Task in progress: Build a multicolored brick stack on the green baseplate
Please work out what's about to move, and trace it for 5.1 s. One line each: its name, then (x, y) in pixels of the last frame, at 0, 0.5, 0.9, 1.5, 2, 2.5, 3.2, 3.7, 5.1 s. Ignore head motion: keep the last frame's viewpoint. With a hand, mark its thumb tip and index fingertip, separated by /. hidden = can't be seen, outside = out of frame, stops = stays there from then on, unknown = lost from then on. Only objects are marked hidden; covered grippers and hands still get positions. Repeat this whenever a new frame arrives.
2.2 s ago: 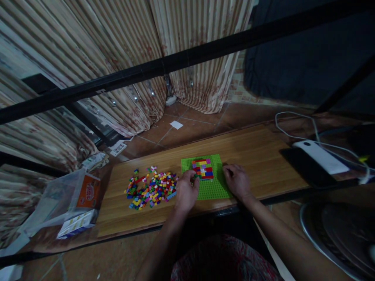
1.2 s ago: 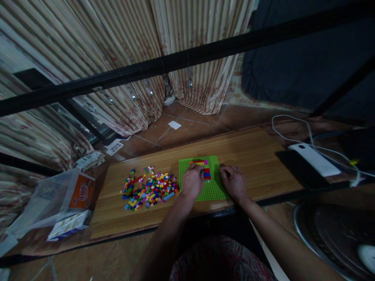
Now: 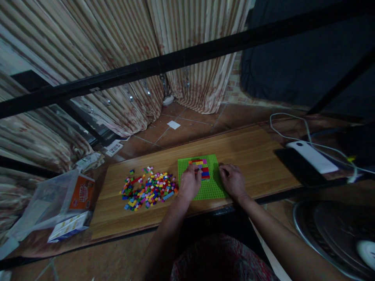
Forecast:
left hand: (199, 172)/(200, 169) (199, 171)/(201, 172) (201, 171)/(204, 171) (199, 170)/(204, 169) (202, 179)/(203, 170) (200, 183)/(203, 170) (201, 200)/(200, 185) (137, 217)/(140, 213) (118, 199)/(120, 194)

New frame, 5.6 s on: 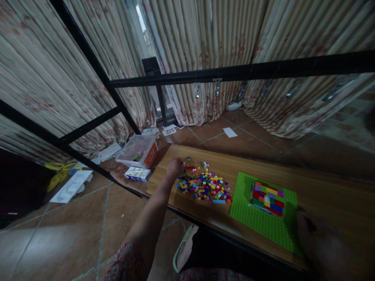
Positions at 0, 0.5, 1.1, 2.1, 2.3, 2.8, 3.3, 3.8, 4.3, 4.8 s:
small dark brick: hidden (184, 164) (215, 195) (209, 205) (208, 206) (194, 190) (216, 192) (240, 194) (265, 197) (272, 195)
left hand: (182, 165)/(182, 163) (183, 164)/(184, 163) (217, 199)/(214, 195) (214, 206)/(212, 208) (213, 208)/(210, 209) (198, 194)/(197, 192) (199, 189)/(201, 187) (201, 192)/(202, 189) (263, 201)/(265, 200) (270, 201)/(271, 200)

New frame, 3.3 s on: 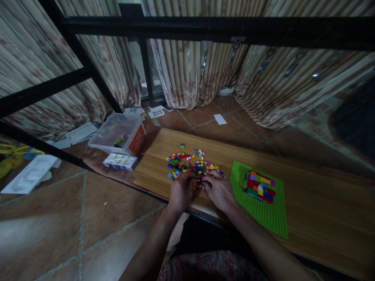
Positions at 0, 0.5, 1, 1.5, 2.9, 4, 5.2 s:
small dark brick: (214, 184) (237, 185) (260, 186) (264, 185) hidden hidden hidden
orange brick: (224, 191) (224, 191) (224, 191) (224, 191) (224, 191) (213, 185) (239, 200)
left hand: (194, 180)/(197, 178) (198, 184)/(198, 180) (258, 191)/(260, 190) (262, 190)/(264, 189) (231, 214)/(240, 208) (213, 210)/(221, 203) (196, 197)/(202, 195)
right hand: (206, 182)/(201, 183) (217, 186)/(210, 186) (298, 218)/(288, 215) (306, 225)/(294, 220) (257, 193)/(264, 173) (214, 189)/(209, 183) (237, 203)/(234, 198)

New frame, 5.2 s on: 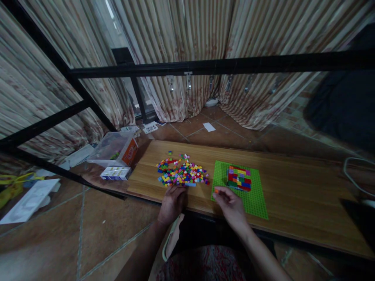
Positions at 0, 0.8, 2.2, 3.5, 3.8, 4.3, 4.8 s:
orange brick: (217, 191) (207, 186) (237, 178) (237, 177) (239, 177) (236, 177) (226, 181)
left hand: (183, 195)/(187, 192) (153, 184)/(154, 179) (152, 174)/(153, 170) stops
right hand: (214, 194)/(214, 191) (204, 188)/(203, 187) (238, 179)/(234, 178) (239, 174)/(248, 170) (239, 174)/(248, 171) (238, 180)/(238, 176) (225, 183)/(225, 181)

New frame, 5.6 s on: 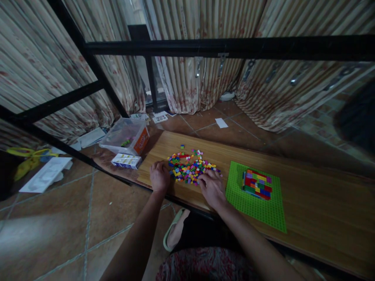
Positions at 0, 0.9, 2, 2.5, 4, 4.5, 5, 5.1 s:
small red brick: hidden hidden (188, 162) (247, 196) (272, 192) (273, 191) (257, 179) (257, 180)
right hand: (201, 179)/(198, 181) (195, 182)/(193, 179) (191, 165)/(188, 165) (248, 196)/(243, 195) (276, 193)/(272, 193) (275, 191)/(274, 190) (261, 182)/(254, 181) (260, 181)/(253, 180)

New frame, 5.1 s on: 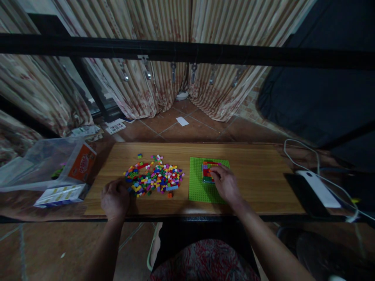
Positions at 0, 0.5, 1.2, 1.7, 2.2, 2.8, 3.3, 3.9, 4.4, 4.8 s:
small red brick: hidden hidden hidden hidden hidden (140, 178) (147, 193) (176, 212) (218, 184) (221, 173)
left hand: (120, 186)/(122, 181) (120, 186)/(123, 182) (120, 187)/(124, 183) (120, 188)/(124, 183) (123, 187)/(126, 184) (123, 187)/(126, 184) (132, 193)/(132, 187) (170, 207)/(169, 213) (157, 191)/(156, 190) (154, 191)/(154, 188)
right hand: (213, 172)/(208, 172) (211, 173)/(209, 174) (181, 185)/(178, 185) (159, 175)/(156, 175) (149, 178)/(146, 179) (140, 180)/(139, 180) (150, 193)/(149, 194) (179, 210)/(177, 213) (220, 186)/(216, 182) (223, 175)/(219, 173)

